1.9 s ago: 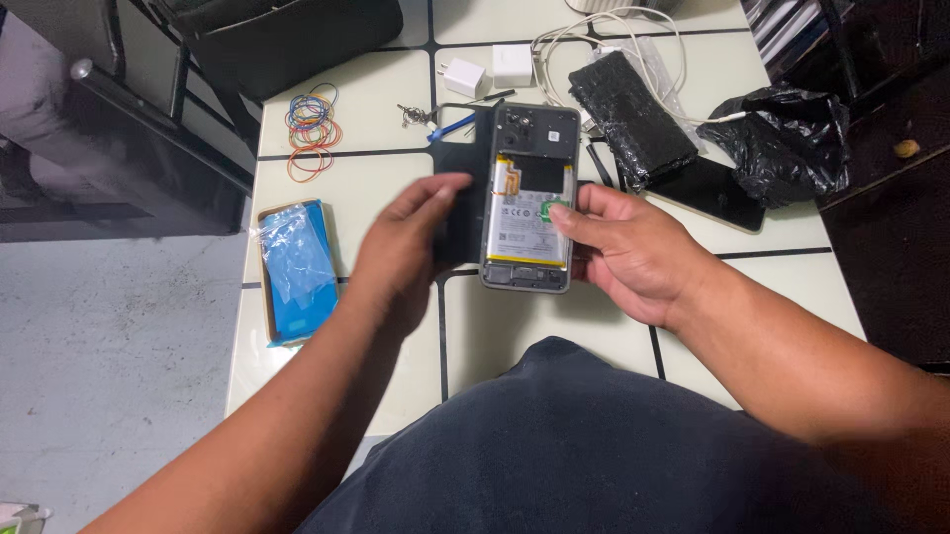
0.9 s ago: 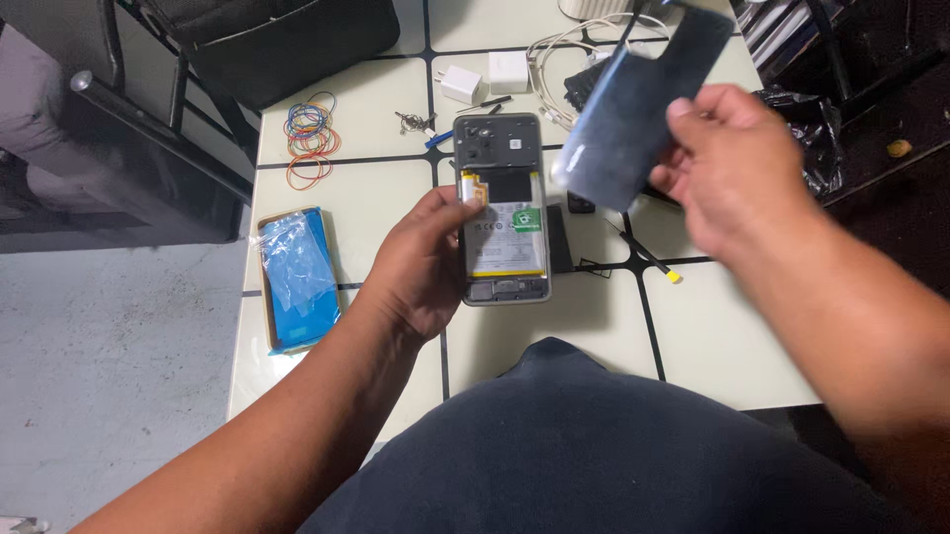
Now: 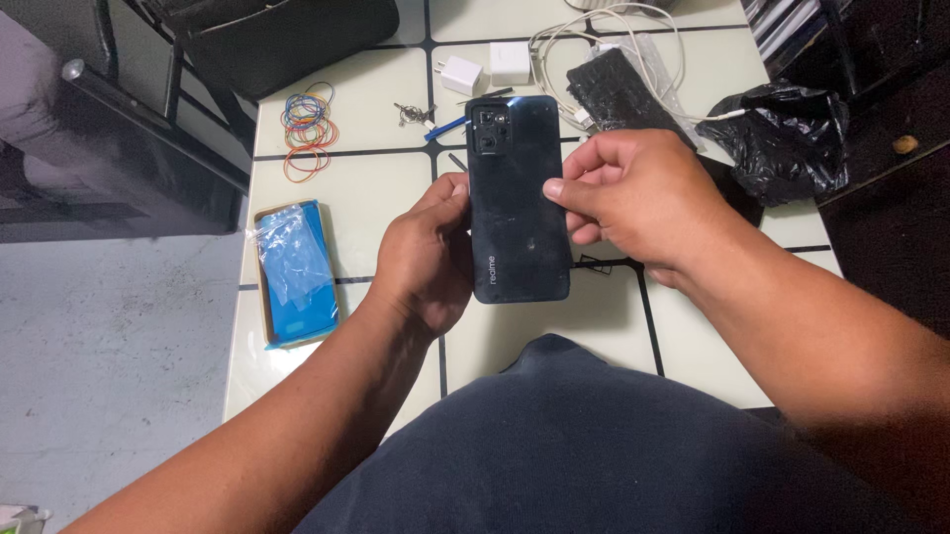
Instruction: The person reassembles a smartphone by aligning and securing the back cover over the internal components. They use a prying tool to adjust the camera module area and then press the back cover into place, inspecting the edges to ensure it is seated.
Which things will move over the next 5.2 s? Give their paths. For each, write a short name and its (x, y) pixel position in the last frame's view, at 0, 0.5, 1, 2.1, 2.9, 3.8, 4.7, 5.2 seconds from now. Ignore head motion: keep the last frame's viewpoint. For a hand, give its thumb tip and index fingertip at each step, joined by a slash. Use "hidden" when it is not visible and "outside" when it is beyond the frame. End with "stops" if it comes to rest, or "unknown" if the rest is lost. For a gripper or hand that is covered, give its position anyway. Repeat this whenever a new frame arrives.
smartphone body: (512, 202) (514, 202) (509, 201) (438, 201) (489, 193) (375, 191) (467, 213) (502, 223)
dark phone back cover: (518, 200) (520, 200) (517, 195) (540, 294) (494, 192) (562, 325) stops
black square camera lens cover: (583, 190) (583, 190) (583, 190) (583, 190) (583, 190) (583, 190) (562, 165) (535, 173)
left hand: (455, 188)/(493, 184) (462, 183)/(493, 190) (457, 187)/(492, 189) (424, 202)/(418, 194) (434, 174)/(476, 168) (367, 192)/(352, 187) (452, 209)/(450, 200) (491, 218)/(487, 196)
right hand: (552, 190)/(561, 193) (552, 187)/(563, 193) (556, 179)/(563, 180) (544, 271)/(545, 273) (534, 180)/(537, 167) (539, 237)/(539, 231) (579, 165)/(576, 145) (543, 174)/(556, 155)

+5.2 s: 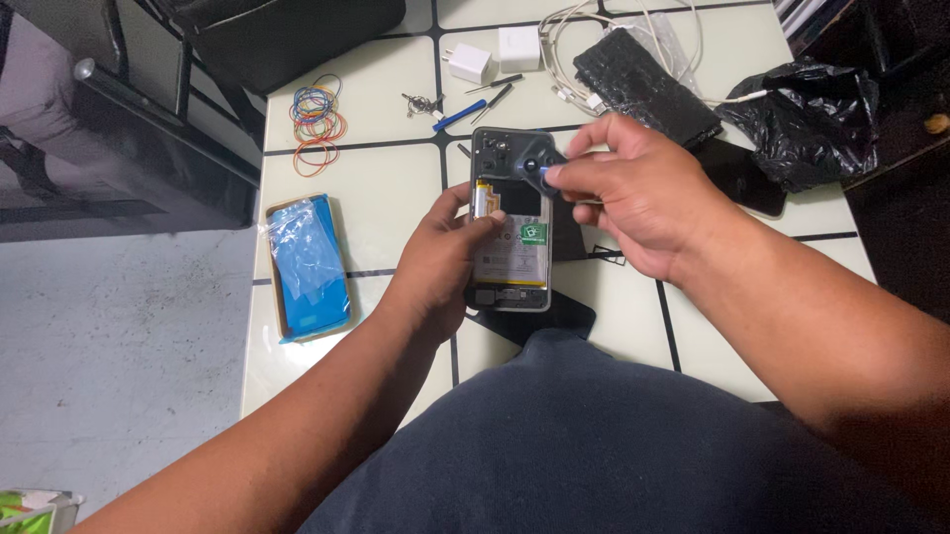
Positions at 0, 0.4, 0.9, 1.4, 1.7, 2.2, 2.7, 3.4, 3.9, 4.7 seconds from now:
smartphone body: (511, 220) (520, 236) (530, 248) (528, 247) (529, 248) (529, 247) (531, 242) (533, 249) (534, 246) (533, 233)
black square camera lens cover: (545, 169) (552, 155) (514, 182) (523, 172) (524, 172) (525, 173) (533, 163) (534, 171) (527, 166) (516, 158)
left hand: (500, 214)/(496, 192) (514, 215)/(509, 189) (527, 213)/(524, 189) (529, 206)/(525, 194) (529, 202)/(523, 188) (520, 190)/(522, 186) (528, 175)/(529, 196) (523, 177)/(532, 208) (504, 171)/(529, 187) (507, 176)/(518, 188)
right hand: (553, 169)/(566, 150) (548, 173)/(543, 130) (527, 178)/(529, 163) (539, 166)/(543, 149) (539, 164)/(543, 146) (538, 166)/(542, 139) (529, 151)/(529, 146) (538, 142)/(533, 152) (544, 155)/(529, 145) (532, 167)/(533, 129)

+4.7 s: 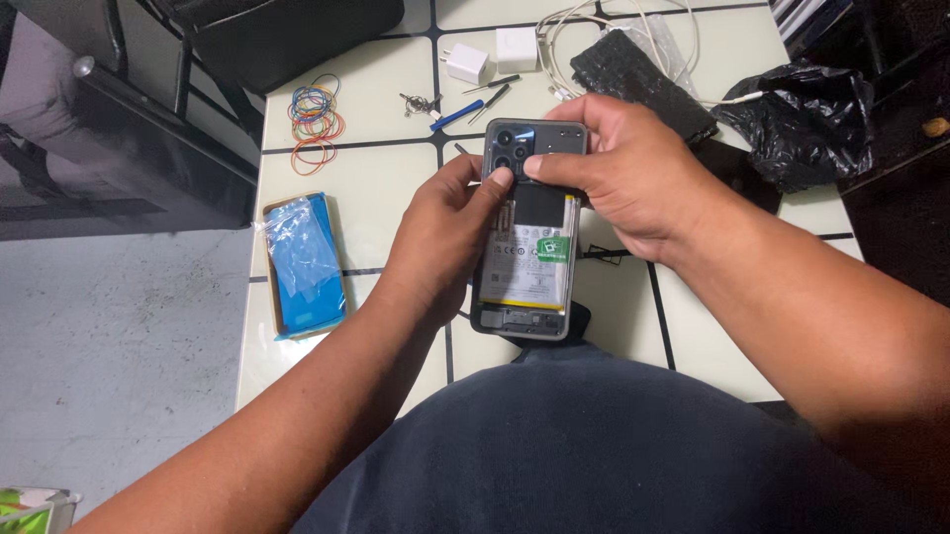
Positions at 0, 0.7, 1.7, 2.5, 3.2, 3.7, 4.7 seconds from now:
smartphone body: (530, 230) (418, 172) (404, 189) (446, 190) (514, 194) stops
dark phone back cover: (577, 322) (577, 322) (509, 310) (567, 177) (518, 183) (518, 195) (514, 195)
black square camera lens cover: (514, 154) (367, 123) (353, 150) (401, 142) (475, 124) stops
left hand: (504, 172)/(515, 184) (394, 160)/(393, 150) (382, 181)/(377, 168) (420, 181)/(423, 170) (437, 159)/(478, 161) (472, 171)/(495, 162) (468, 163)/(491, 159)
right hand: (529, 163)/(531, 125) (482, 310)/(494, 287) (515, 352)/(521, 268) (598, 145)/(571, 139) (551, 157)/(558, 150) (546, 175)/(554, 159) (538, 170)/(552, 166)

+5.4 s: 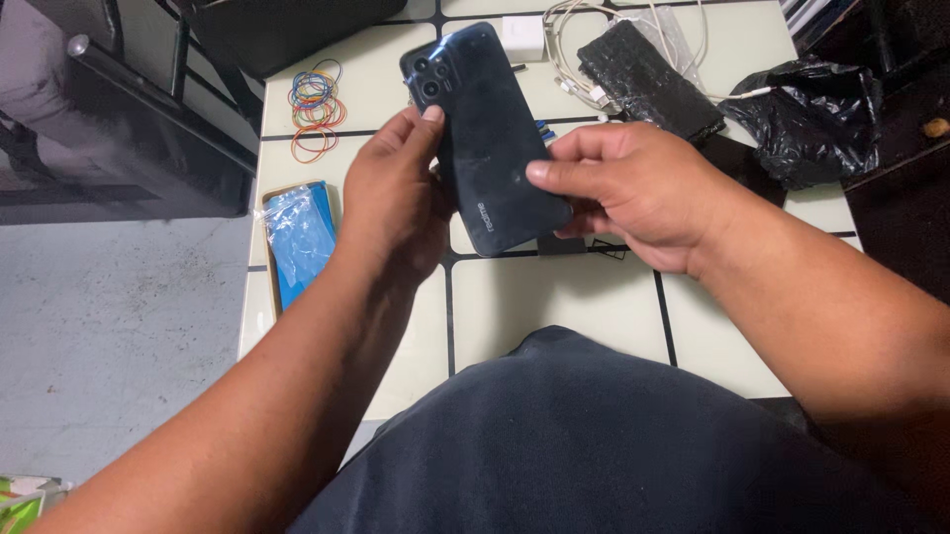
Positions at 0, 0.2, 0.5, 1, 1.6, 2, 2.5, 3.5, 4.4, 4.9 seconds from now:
smartphone body: (487, 141) (492, 146) (502, 174) (535, 186) (530, 182) (517, 154) (487, 124) (504, 117) (480, 85) (471, 89)
dark phone back cover: (487, 141) (492, 146) (502, 174) (535, 189) (530, 185) (517, 157) (487, 124) (498, 136) (480, 106) (474, 108)
black square camera lens cover: (435, 80) (442, 83) (472, 110) hidden hidden hidden hidden hidden hidden hidden
left hand: (429, 109)/(457, 117) (435, 111)/(461, 117) (473, 135)/(482, 140) (505, 133)/(522, 114) (505, 106)/(527, 94) (438, 63)/(476, 65) (377, 47)/(416, 28) (436, 90)/(425, 83) (388, 73)/(378, 58) (374, 74)/(381, 71)
right hand: (540, 170)/(535, 178) (536, 187)/(539, 195) (538, 180)/(538, 183) (557, 104)/(560, 98) (532, 96)/(553, 104) (529, 70)/(536, 66) (518, 116)/(536, 128) (509, 121)/(526, 90) (531, 104)/(573, 96) (561, 87)/(544, 66)

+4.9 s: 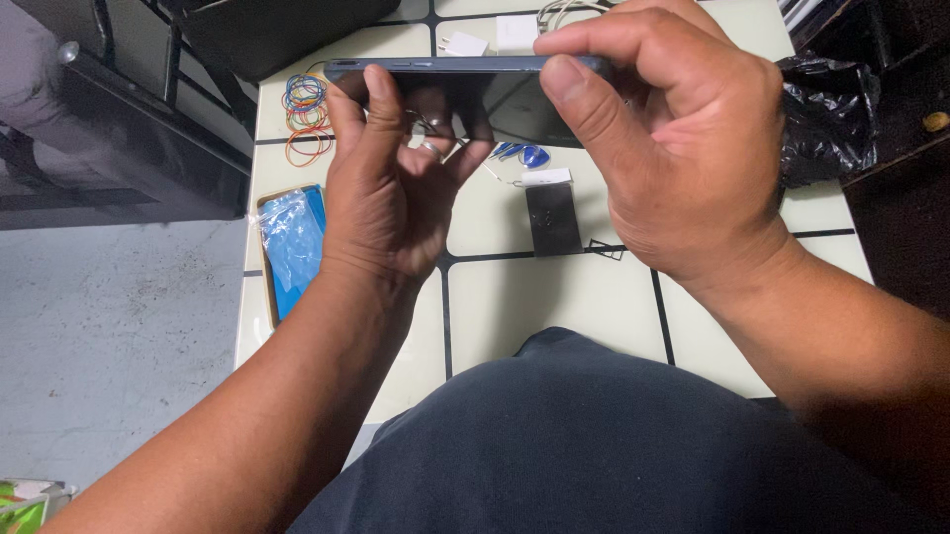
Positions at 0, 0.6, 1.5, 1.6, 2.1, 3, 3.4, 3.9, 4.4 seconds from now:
smartphone body: (472, 86) (505, 120) (536, 160) (535, 151) (535, 177) (558, 173) (546, 172) (532, 155) (509, 177)
dark phone back cover: (475, 105) (505, 123) (536, 163) (535, 155) (535, 177) (558, 173) (546, 172) (532, 155) (509, 177)
black square camera lens cover: hidden hidden hidden hidden hidden (627, 265) (621, 248) (588, 239) (560, 240)
left hand: (374, 71)/(380, 68) (409, 92)/(427, 102) (515, 107)/(515, 97) (504, 104)/(507, 98) (488, 80)/(495, 116) (501, 79)/(498, 76) (434, 69)/(467, 77) (522, 137)/(525, 126) (511, 185)/(493, 161)
right hand: (563, 83)/(547, 63) (568, 58)/(567, 66) (548, 86)/(543, 64) (552, 88)/(543, 66) (535, 68)/(544, 31) (550, 51)/(564, 80) (529, 84)/(548, 113) (564, 85)/(559, 122) (549, 169)/(558, 181)

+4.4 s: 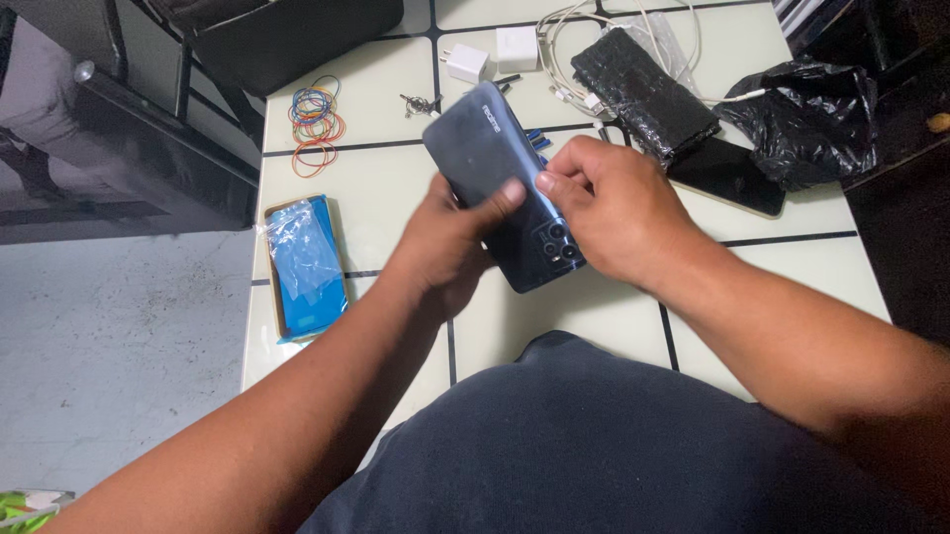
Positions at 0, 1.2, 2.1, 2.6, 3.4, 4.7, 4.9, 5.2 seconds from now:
smartphone body: (505, 187) (511, 249) (496, 241) (499, 205) (521, 217) (501, 227) (509, 234) (502, 230)
dark phone back cover: (505, 187) (508, 252) hidden hidden hidden hidden hidden hidden
black square camera lens cover: (557, 246) (505, 304) hidden hidden hidden hidden hidden hidden
left hand: (507, 194)/(490, 171) (484, 196)/(499, 243) (486, 238)/(513, 222) (435, 165)/(440, 174) (510, 171)/(517, 211) (492, 176)/(499, 214) (504, 185)/(509, 222) (496, 179)/(504, 217)
right hand: (544, 178)/(552, 189) (512, 231)/(539, 141) (534, 207)/(543, 195) (549, 183)/(547, 223) (536, 120)/(534, 114) (510, 222)/(544, 132) (549, 148)/(560, 152) (527, 217)/(544, 144)

